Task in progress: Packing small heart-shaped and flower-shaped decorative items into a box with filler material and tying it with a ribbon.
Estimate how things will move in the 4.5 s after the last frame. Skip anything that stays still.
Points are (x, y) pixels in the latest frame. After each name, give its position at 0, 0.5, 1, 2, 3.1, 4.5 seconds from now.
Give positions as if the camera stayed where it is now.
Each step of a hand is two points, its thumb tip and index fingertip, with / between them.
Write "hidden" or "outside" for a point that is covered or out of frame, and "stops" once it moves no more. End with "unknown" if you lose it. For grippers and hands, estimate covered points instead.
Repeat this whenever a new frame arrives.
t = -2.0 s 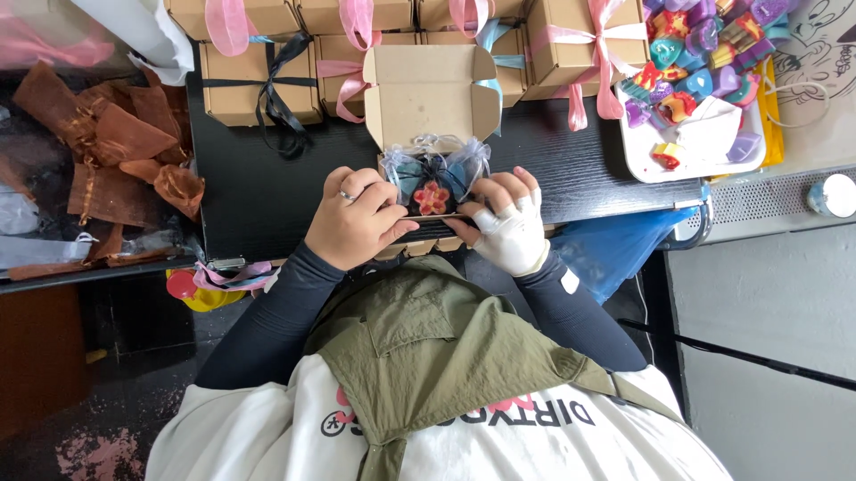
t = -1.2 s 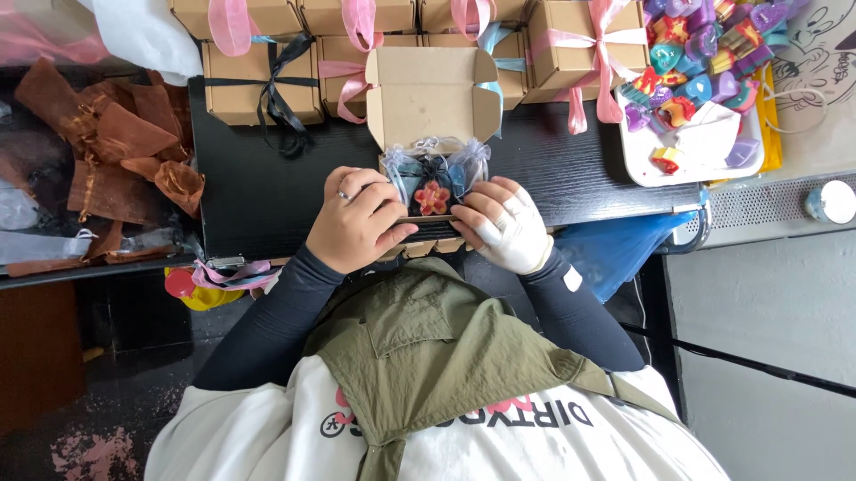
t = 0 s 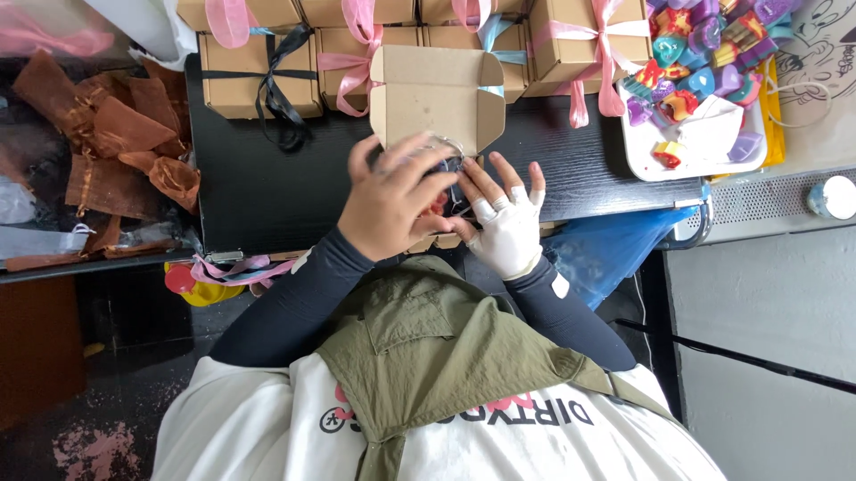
small brown cardboard box: (437, 160) (433, 171) (434, 172) (434, 195) (442, 218) (424, 167)
left hand: (456, 224)/(451, 175) (397, 197)/(399, 170) (384, 196)/(383, 188) (416, 241)/(389, 161) (425, 252)/(396, 175) (312, 240)/(298, 238)
right hand: (446, 219)/(462, 172) (483, 177)/(489, 146) (470, 170)/(506, 149) (472, 192)/(471, 148) (463, 232)/(512, 153) (427, 215)/(432, 181)

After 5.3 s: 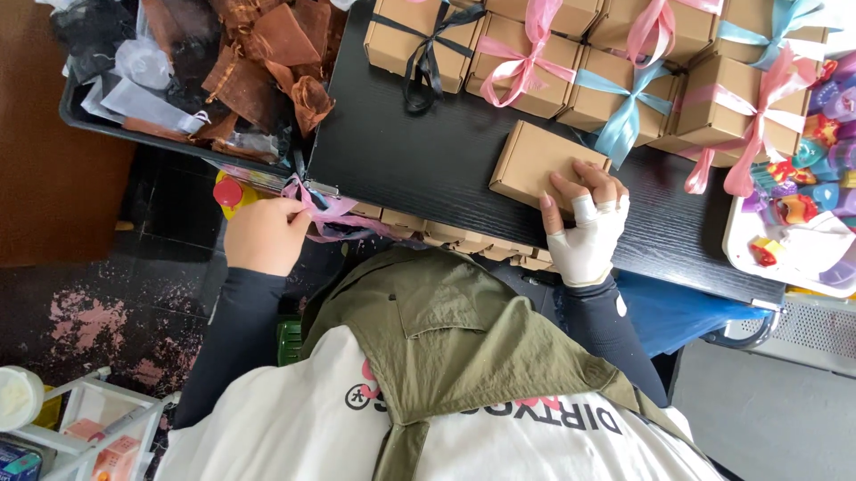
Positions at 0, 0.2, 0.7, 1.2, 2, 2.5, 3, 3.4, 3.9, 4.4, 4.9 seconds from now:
small brown cardboard box: (546, 168) (545, 167) (548, 164) (558, 172) (558, 172) (558, 172) (557, 177) (584, 170) (532, 188) (505, 218) (501, 201)
sheer pink ribbon: (321, 210) (316, 207) (286, 208) (452, 264) (568, 233) (519, 263) (500, 273) (532, 251) (490, 284) (562, 288) (564, 228)
left hand: (308, 211)/(300, 209) (304, 202)/(296, 203) (256, 210)/(243, 213) (449, 255)/(441, 247) (439, 215)/(433, 216) (503, 249)/(517, 236) (404, 289)/(435, 293) (468, 271)/(504, 244) (515, 200)/(519, 197) (491, 206)/(515, 176) (495, 197)/(470, 133)
right hand: (542, 197)/(556, 181) (541, 197)/(555, 179) (544, 193)/(557, 176) (453, 322)/(444, 250) (721, 259)/(731, 261) (523, 291)/(508, 241) (577, 220)/(616, 168) (575, 216)/(651, 155) (509, 263)/(609, 209) (568, 261)/(546, 275) (604, 234)/(605, 251)

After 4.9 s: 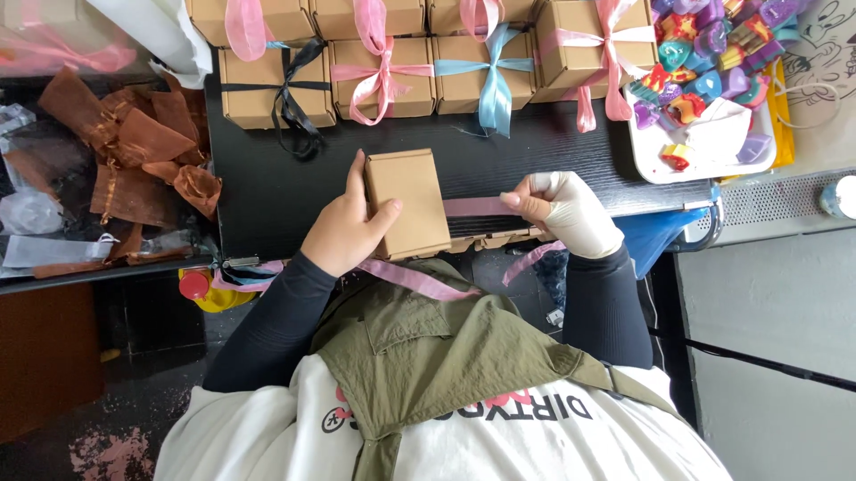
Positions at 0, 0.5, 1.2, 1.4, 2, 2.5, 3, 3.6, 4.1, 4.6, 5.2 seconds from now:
small brown cardboard box: (408, 203) (406, 200) (426, 206) (427, 216) (426, 220) (422, 219) (433, 190) (450, 209) (450, 205) (460, 203) (464, 214)
sheer pink ribbon: (471, 207) (458, 204) (476, 194) (504, 197) (515, 198) (515, 211) (510, 187) (456, 246) (441, 214) (454, 202) (462, 223)
left hand: (396, 203)/(353, 152) (398, 213)/(365, 112) (443, 262)/(454, 150) (437, 274)/(479, 203) (431, 278)/(471, 215) (434, 277)/(463, 208) (469, 226)/(483, 194) (462, 201)/(451, 143) (417, 194)/(413, 125) (437, 202)/(427, 141) (420, 213)/(432, 164)
right hand: (506, 199)/(515, 214) (472, 210)/(484, 164) (531, 143)/(493, 145) (556, 144)/(537, 138) (582, 149)/(563, 152) (610, 201)/(617, 135) (414, 294)/(399, 283) (469, 168)/(478, 162) (459, 175)/(459, 152) (480, 173)/(490, 171) (487, 234)/(496, 249)

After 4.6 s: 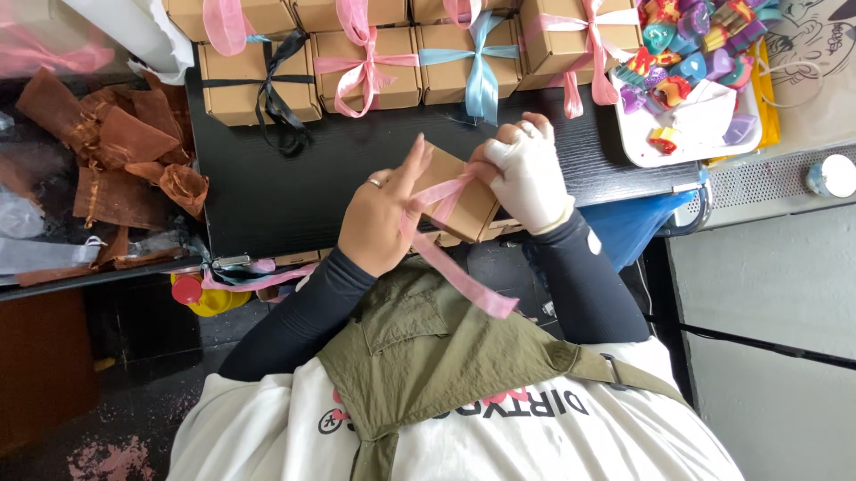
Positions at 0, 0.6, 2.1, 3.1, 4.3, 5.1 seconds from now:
small brown cardboard box: (451, 195) (456, 207) (474, 193) (432, 195) (421, 193) (429, 197)
sheer pink ribbon: (445, 195) (454, 216) (492, 207) (435, 199) (428, 195) (434, 190)
left hand: (427, 195)/(415, 133) (412, 207)/(421, 157) (410, 232)/(424, 188) (419, 199)/(389, 130) (348, 150)/(347, 142) (437, 212)/(421, 196)
right hand: (471, 165)/(480, 162) (479, 226)/(490, 240) (529, 195)/(505, 194) (455, 191)/(476, 203) (460, 184)/(483, 203) (457, 182)/(476, 192)

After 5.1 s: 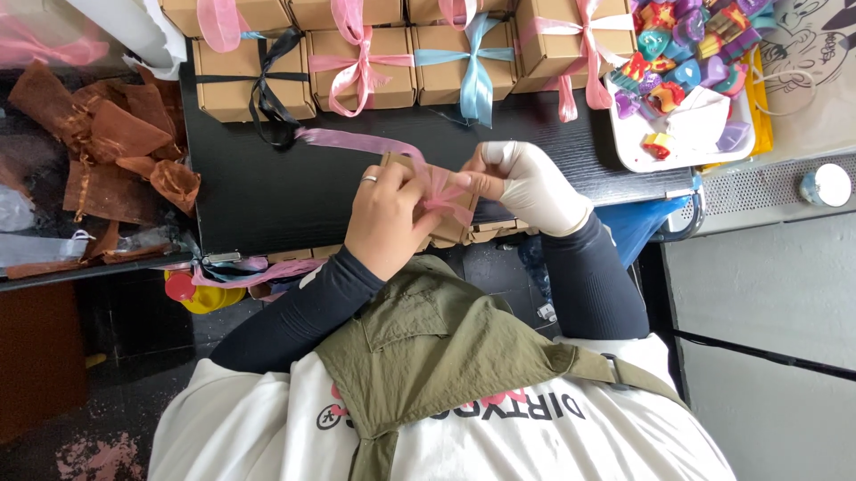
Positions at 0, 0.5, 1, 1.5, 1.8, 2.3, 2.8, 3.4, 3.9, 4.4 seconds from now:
small brown cardboard box: (431, 198) (433, 187) (439, 185) (441, 194) (439, 189) (409, 184) (412, 179) (420, 184) stops
sheer pink ribbon: (436, 191) (433, 181) (439, 177) (450, 197) (447, 191) (407, 192) (411, 189) (415, 193) stops
left hand: (439, 213)/(423, 197) (432, 188)/(418, 192) (439, 187)/(429, 186) (441, 182)/(430, 188) (462, 196)/(428, 187) (412, 236)/(395, 154) (354, 209)/(357, 178) (369, 242)/(366, 234) (373, 259)/(367, 268) (374, 272)/(395, 267)
right hand: (459, 183)/(478, 193) (455, 216)/(475, 203) (442, 213)/(450, 192) (505, 289)/(512, 279) (522, 240)/(520, 242) (460, 223)/(474, 213) (443, 192)/(445, 180) (461, 207)/(433, 191) (461, 201)/(447, 193) (467, 198)/(450, 194)

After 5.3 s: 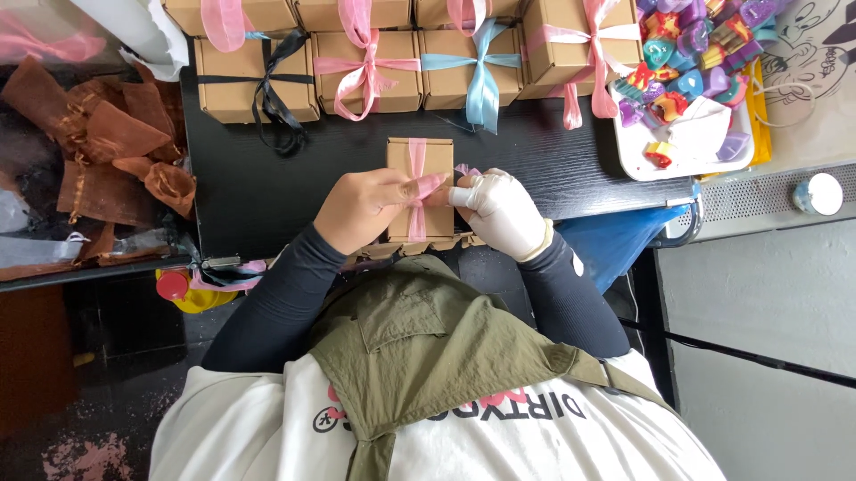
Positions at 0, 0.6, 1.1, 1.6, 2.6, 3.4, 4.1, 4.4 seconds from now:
small brown cardboard box: (420, 190) (423, 194) (422, 201) (415, 190) (429, 195) (447, 193) stops
sheer pink ribbon: (420, 191) (425, 203) (426, 202) (416, 205) (434, 208) (445, 204) stops
left hand: (411, 197)/(441, 177) (417, 206)/(408, 198) (417, 206)/(445, 177) (418, 198)/(422, 189) (425, 204)/(420, 182) (384, 211)/(369, 200) (393, 236)/(378, 244) (397, 238)/(382, 247)
right hand: (462, 206)/(445, 200) (450, 190)/(463, 167) (453, 164)/(456, 185) (407, 235)/(436, 245) (442, 215)/(450, 209) (495, 188)/(508, 189) (493, 171)/(504, 183) (486, 179)/(501, 187)

